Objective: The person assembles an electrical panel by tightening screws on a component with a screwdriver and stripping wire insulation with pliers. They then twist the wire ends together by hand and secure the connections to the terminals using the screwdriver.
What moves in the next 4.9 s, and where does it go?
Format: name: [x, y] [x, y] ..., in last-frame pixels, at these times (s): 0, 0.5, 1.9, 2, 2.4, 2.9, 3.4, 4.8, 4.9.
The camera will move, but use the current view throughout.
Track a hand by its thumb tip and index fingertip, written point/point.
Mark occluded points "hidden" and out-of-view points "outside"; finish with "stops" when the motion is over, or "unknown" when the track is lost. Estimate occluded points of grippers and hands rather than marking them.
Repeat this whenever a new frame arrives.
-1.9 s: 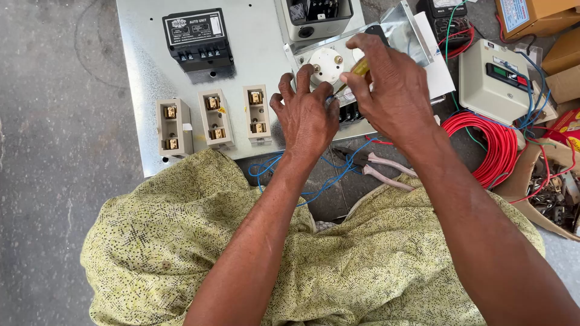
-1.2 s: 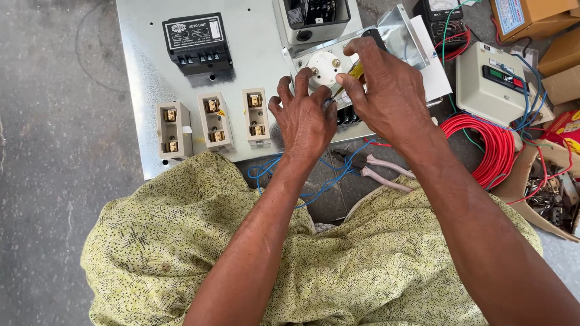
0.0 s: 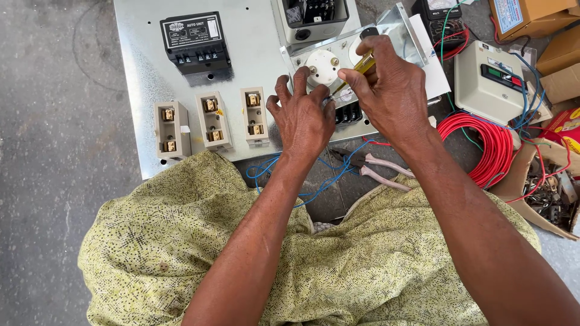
yellow-handled screwdriver: [357, 71] [372, 71] [343, 98] [344, 98] [373, 143] [360, 171] [348, 196] stops
long blue wire: [266, 168] [266, 167] [266, 169] [265, 170] [323, 201] [327, 165] [327, 165] [288, 199] [285, 193]
left hand: [331, 109]/[326, 97] [334, 108]/[329, 96] [329, 109]/[321, 85] [328, 112]/[322, 87] [332, 117]/[327, 83] [310, 156]/[314, 151] [305, 159]/[302, 138] [355, 185]/[359, 180] [360, 187]/[367, 179]
right hand: [340, 72]/[364, 49] [362, 67]/[376, 48] [339, 112]/[330, 79] [344, 113]/[328, 78] [376, 151]/[368, 142] [369, 208]/[353, 193] [385, 163]/[384, 150] [369, 180]/[368, 182] [375, 183]/[374, 187]

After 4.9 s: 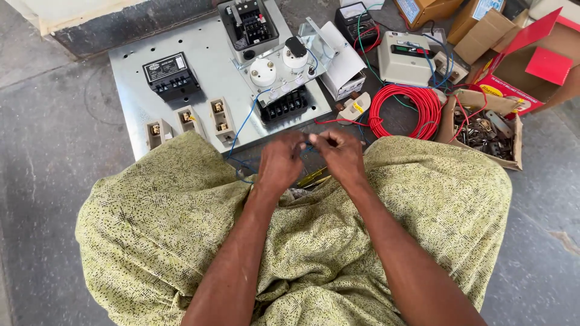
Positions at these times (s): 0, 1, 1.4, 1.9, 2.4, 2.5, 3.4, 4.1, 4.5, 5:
long blue wire: [233, 158] [223, 144] [221, 143] [224, 141] stops
second blue wire: hidden hidden hidden [390, 106] [352, 128] [349, 129] [349, 129] [364, 103] [348, 110] [345, 110]
left hand: [298, 145]/[303, 138] [295, 129]/[295, 128] [295, 125]/[297, 122] [298, 128]/[300, 125] [299, 129]/[300, 127] [300, 128]/[302, 126] [304, 132]/[306, 130] [303, 128]/[305, 127] [305, 126]/[304, 125] [308, 132]/[311, 132]
right hand: [310, 139]/[312, 145] [379, 109]/[374, 120] [353, 129]/[361, 129] [402, 102]/[398, 107] [372, 127]/[370, 125] [363, 118]/[363, 114] [354, 115]/[359, 113] [398, 100]/[396, 103] [322, 133]/[323, 130] [319, 126]/[316, 132]

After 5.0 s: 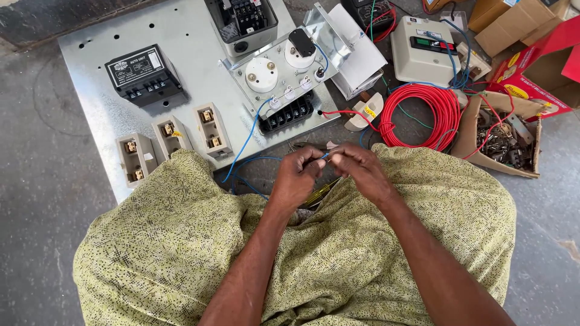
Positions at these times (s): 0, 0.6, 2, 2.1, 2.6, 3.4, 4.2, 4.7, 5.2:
second blue wire: [362, 138] [363, 138] [326, 168] [325, 168] [313, 156] [305, 142] [307, 140] [300, 149] [301, 149]
left hand: [323, 164]/[326, 163] [321, 158]/[323, 160] [329, 166]/[327, 163] [329, 166]/[327, 163] [304, 153]/[308, 156] [317, 154]/[321, 160] [314, 153]/[316, 154] stops
right hand: [335, 157]/[331, 161] [338, 151]/[336, 159] [344, 139]/[341, 146] [346, 139]/[343, 146] [353, 138]/[350, 141] [334, 152]/[328, 148] [329, 156]/[324, 150] [324, 161]/[322, 153] [322, 159]/[321, 152]

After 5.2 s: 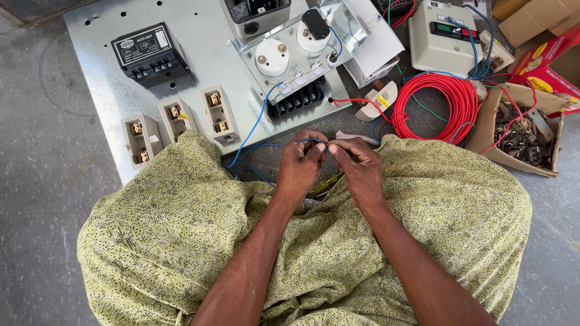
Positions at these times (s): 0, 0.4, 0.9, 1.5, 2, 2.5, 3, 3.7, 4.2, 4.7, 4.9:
pink-handled pliers: [341, 138] [341, 138] [341, 138] [341, 138] [341, 138] [341, 138] [341, 138] [335, 141] [367, 129] [359, 164] [356, 170]
second blue wire: [310, 139] [312, 142] [309, 149] [315, 161] [310, 149] [314, 150] [314, 145] [311, 159] [318, 166] [317, 171] [317, 176]
left hand: [323, 146]/[327, 143] [324, 149]/[325, 145] [324, 150]/[326, 147] [319, 156]/[326, 149] [325, 153]/[327, 152] [325, 155]/[328, 150] [324, 152]/[326, 150] [309, 140]/[309, 139] [305, 134]/[306, 132] [304, 138]/[306, 137] [302, 140]/[303, 139]
right hand: [331, 151]/[331, 144] [330, 151]/[330, 146] [329, 151]/[329, 147] [334, 151]/[333, 161] [334, 160]/[336, 146] [335, 158]/[335, 156] [338, 161]/[336, 144] [342, 154]/[343, 127] [359, 138]/[362, 127] [360, 193]/[340, 160] [359, 200]/[343, 170]

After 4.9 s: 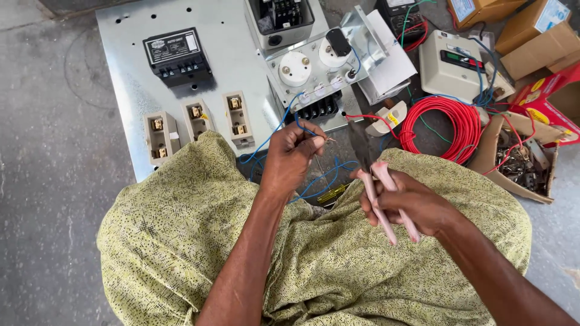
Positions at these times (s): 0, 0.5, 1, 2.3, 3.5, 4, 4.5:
pink-handled pliers: [372, 172] [386, 158] [382, 159] [366, 153] [362, 156] [362, 154] [375, 153]
left hand: [321, 140]/[323, 139] [322, 140]/[324, 140] [324, 144]/[326, 144] [321, 140]/[326, 140] [331, 146]/[331, 148] [326, 144]/[329, 144] [322, 141]/[325, 142]
right hand: [373, 201]/[356, 172] [403, 179]/[401, 136] [400, 178]/[399, 140] [381, 172]/[380, 148] [339, 150]/[342, 140] [370, 176]/[375, 147] [374, 174]/[371, 160]

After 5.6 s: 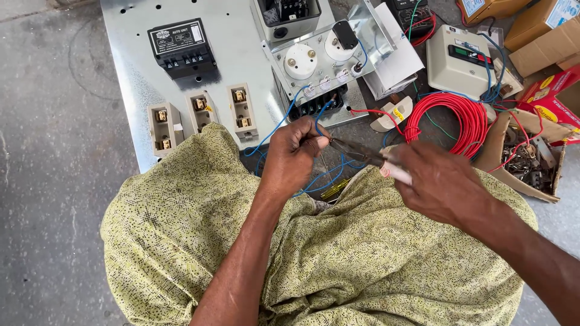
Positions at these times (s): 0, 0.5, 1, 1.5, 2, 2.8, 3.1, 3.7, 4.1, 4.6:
pink-handled pliers: [384, 163] [391, 169] [384, 155] [388, 193] [388, 160] [397, 158] [384, 162] [394, 194] [392, 178] [387, 166]
second blue wire: [340, 170] [345, 176] [343, 172] [330, 179] [340, 172] [339, 172] [339, 173] [337, 178] [342, 172] [340, 173]
left hand: [324, 143]/[325, 145] [319, 136]/[321, 138] [326, 135]/[324, 137] [332, 148]/[334, 149] [328, 134]/[324, 140] [321, 131]/[318, 137] [329, 134]/[323, 142] [344, 147]/[343, 148] [334, 141]/[333, 147] [333, 134]/[329, 145]
right hand: [397, 185]/[397, 162] [392, 192]/[383, 167] [402, 177]/[402, 131] [408, 214]/[376, 216] [402, 184]/[401, 134] [398, 183]/[402, 141] [402, 185]/[399, 138] [408, 209]/[385, 224] [391, 200]/[388, 192] [396, 186]/[403, 148]

